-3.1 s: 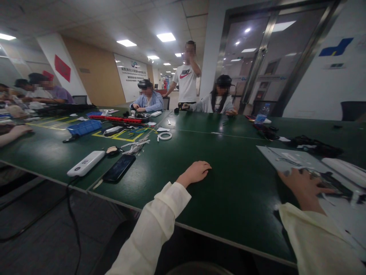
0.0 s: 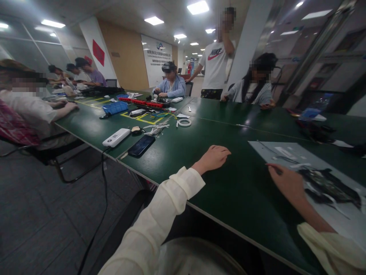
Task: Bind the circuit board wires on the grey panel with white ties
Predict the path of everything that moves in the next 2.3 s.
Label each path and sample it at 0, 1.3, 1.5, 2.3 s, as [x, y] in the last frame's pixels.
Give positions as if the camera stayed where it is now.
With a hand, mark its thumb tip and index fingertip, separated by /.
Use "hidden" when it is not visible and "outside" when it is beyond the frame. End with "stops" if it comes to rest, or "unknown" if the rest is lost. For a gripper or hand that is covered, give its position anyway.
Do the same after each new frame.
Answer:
grey metal panel: [317, 191] [297, 192] [286, 189] [254, 178]
circuit board in black bracket with wires: [326, 187] [356, 182] [349, 183] [294, 174]
left hand: [226, 157]/[232, 155] [225, 154]/[230, 152] [222, 150]/[226, 148] [215, 147]/[215, 141]
right hand: [270, 168]/[268, 166] [233, 181]/[227, 181] [230, 185]/[224, 186] [219, 189]/[211, 177]

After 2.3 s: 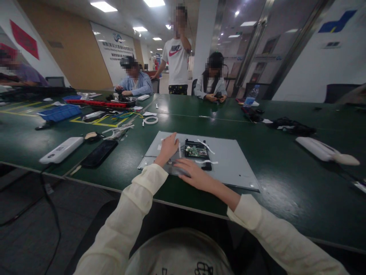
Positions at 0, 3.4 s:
grey metal panel: [197, 160] [224, 155]
left hand: [177, 139]/[178, 134] [185, 152]/[189, 148]

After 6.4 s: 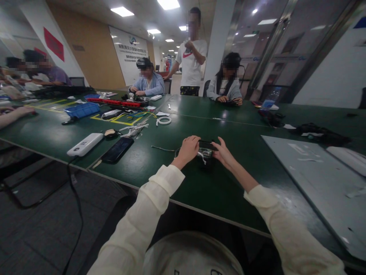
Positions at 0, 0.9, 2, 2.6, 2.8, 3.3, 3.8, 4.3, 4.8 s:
grey metal panel: [323, 183] [323, 183] [296, 165] [291, 172] [289, 175] [283, 178] [282, 176] stops
circuit board in black bracket with wires: [205, 151] [199, 153] [199, 153] [199, 153] [199, 153] [199, 153] [199, 150] [201, 147] [198, 142]
left hand: [198, 143]/[202, 140] [200, 148]/[201, 150] [198, 154]/[201, 148] [200, 158]/[202, 148] [200, 157]/[202, 148] [201, 159]/[201, 149] [201, 154]/[200, 146] [201, 152]/[199, 144] [200, 147]/[197, 140]
right hand: [211, 143]/[217, 137] [228, 144]/[232, 135] [260, 154]/[264, 152] unknown

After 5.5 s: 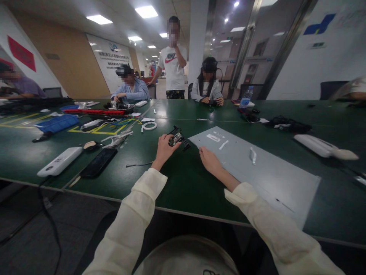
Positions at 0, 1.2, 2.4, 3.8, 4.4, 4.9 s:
grey metal panel: [253, 168] [218, 166] [210, 169] [210, 169] [210, 169] [207, 168]
circuit board in black bracket with wires: [176, 139] [175, 143] [172, 142] [177, 144] [179, 147] [185, 150]
white tie: hidden [171, 176] [190, 149] [217, 143] [227, 136] [248, 144]
short white tie: [224, 144] [224, 144] [187, 157] [213, 151] [218, 141] [224, 139]
curved white tie: [253, 155] [253, 155] [253, 155] [219, 157] [224, 142] hidden
left hand: [179, 143]/[174, 138] [178, 146]/[172, 140] [174, 144]/[167, 140] [179, 148]/[174, 141] [181, 150]/[177, 143] [187, 156]/[184, 146]
right hand: [201, 152]/[200, 153] [177, 184]/[171, 184] [191, 153]/[189, 155] [218, 148]/[218, 150] [228, 141]/[226, 144] [248, 150]/[245, 152]

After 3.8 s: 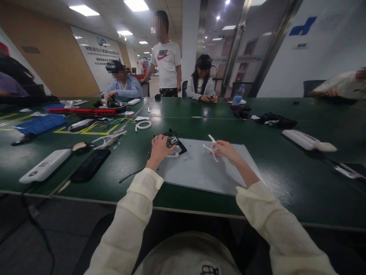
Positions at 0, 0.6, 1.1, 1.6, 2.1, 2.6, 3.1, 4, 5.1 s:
grey metal panel: [206, 166] [206, 166] [203, 165] [197, 163] [188, 161] stops
circuit board in black bracket with wires: [173, 143] [175, 145] [180, 148] [179, 151] [195, 153] stops
white tie: [212, 140] [221, 133] [241, 141] [231, 136] [227, 130] [212, 136] [212, 137] [208, 138] [204, 138]
short white tie: [208, 148] [212, 138] [218, 136] [225, 133] [231, 131] [214, 139] hidden hidden [196, 144]
curved white tie: [214, 154] [219, 139] hidden hidden hidden hidden hidden hidden [195, 148]
left hand: [175, 146]/[169, 139] [177, 149]/[172, 141] [183, 154]/[180, 144] [182, 156]/[180, 148] [197, 160]/[195, 149] [197, 161]/[196, 151] [199, 162]/[197, 153] [200, 163]/[197, 153] [191, 145]/[191, 147]
right hand: [214, 145]/[213, 147] [222, 138]/[221, 141] [241, 146]/[239, 148] [231, 143]/[228, 145] [225, 139]/[223, 141] [213, 144]/[210, 147] [213, 143]/[210, 147] [210, 145]/[207, 149] [206, 147]/[207, 151]

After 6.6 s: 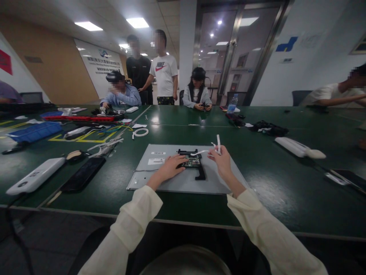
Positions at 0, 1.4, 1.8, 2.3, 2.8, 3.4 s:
white tie: [218, 143] [218, 143] [217, 142] [212, 143] [206, 146] [206, 147]
left hand: [184, 168]/[189, 160] [166, 168]/[166, 159] [191, 148]/[189, 145] [193, 144]/[192, 143] [193, 147]/[195, 147] [191, 147]/[194, 149]
right hand: [210, 150]/[215, 150] [209, 149]/[213, 150] [207, 150]/[212, 150] [205, 151]/[209, 152] [204, 156]/[205, 154] [205, 157]/[205, 155]

